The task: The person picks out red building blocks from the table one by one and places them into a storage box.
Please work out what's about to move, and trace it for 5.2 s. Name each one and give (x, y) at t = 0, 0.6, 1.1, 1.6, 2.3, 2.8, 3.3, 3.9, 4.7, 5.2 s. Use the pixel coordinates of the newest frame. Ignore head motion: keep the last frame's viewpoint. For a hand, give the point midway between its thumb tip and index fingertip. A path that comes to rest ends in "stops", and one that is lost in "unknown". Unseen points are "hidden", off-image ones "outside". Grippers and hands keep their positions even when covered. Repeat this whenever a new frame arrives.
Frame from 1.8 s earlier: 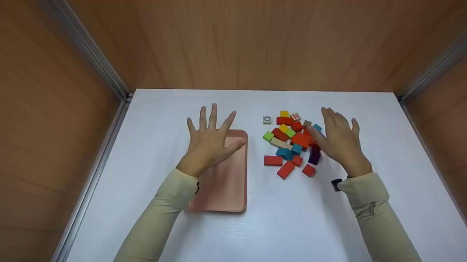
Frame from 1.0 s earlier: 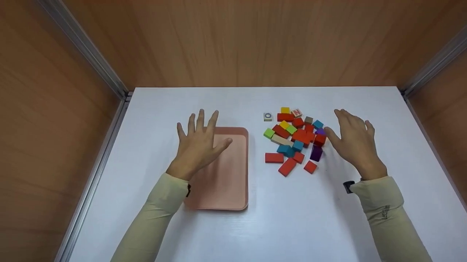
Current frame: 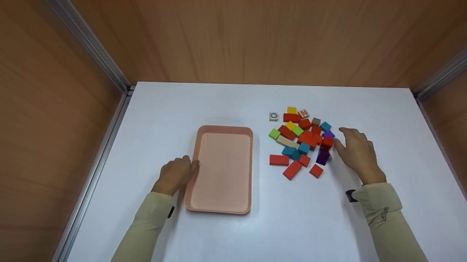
red cube block: (327, 143) (327, 142) (320, 139) (279, 153) (238, 188) (236, 195) stops
red rectangular block: (292, 170) (292, 170) (292, 170) (292, 170) (292, 170) (292, 170) (292, 170) (292, 170) (291, 169) (271, 160)
right hand: (334, 136) (326, 143) (318, 140) (275, 156) (236, 190) (233, 197) (244, 181) (285, 165) (287, 169) (266, 161)

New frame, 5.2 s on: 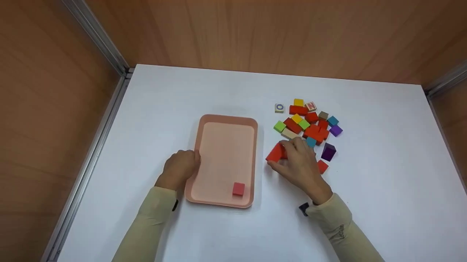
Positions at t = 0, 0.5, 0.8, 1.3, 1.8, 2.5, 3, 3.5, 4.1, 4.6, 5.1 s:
red rectangular block: (276, 154) (245, 154) (240, 161) (238, 166) stops
red rectangular block: (283, 154) (283, 154) (283, 154) (283, 154) (283, 154) (283, 154) (281, 153) (278, 149) (247, 138) (242, 143) (243, 145)
right hand: (270, 155) (241, 154) (237, 162) (235, 167) (241, 156) (280, 146) (278, 154) (275, 150) (246, 138) (239, 143) (240, 146)

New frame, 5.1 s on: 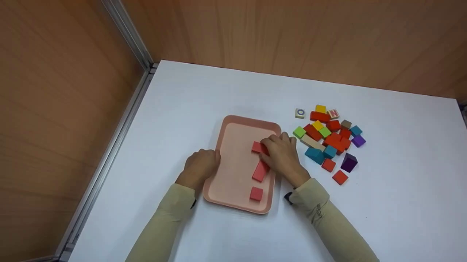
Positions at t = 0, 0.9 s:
right hand: (257, 149) (270, 142)

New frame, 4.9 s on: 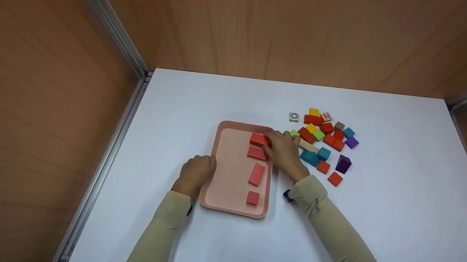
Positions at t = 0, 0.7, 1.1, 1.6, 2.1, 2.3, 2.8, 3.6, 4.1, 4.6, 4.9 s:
red cube block: (323, 167) (323, 167) (323, 167) (323, 167) (323, 167) (321, 166) (294, 158) (248, 163) (246, 170) stops
right hand: (259, 140) (285, 142) (318, 153) (321, 165) (320, 167) (318, 167) (289, 159) (245, 168) (242, 173) (263, 164) (291, 162)

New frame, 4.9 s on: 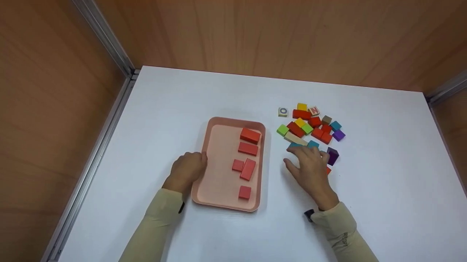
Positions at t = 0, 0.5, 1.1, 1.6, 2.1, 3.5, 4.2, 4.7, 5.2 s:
red cube block: (328, 171) (328, 171) (324, 171) (318, 168) (284, 164) (232, 186) stops
right hand: (282, 156) (323, 159) (321, 170) (314, 168) (278, 165) (226, 187) (256, 159) (300, 140) (324, 136)

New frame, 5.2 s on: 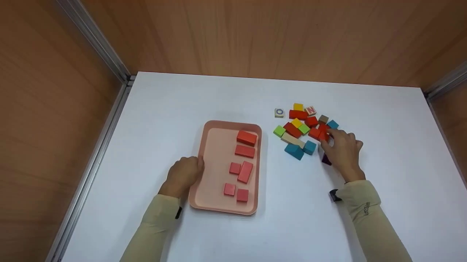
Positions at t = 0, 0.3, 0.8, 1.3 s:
red cube block: (323, 137) (323, 137) (321, 135) (288, 135)
right hand: (321, 135) (320, 138) (319, 136) (288, 135)

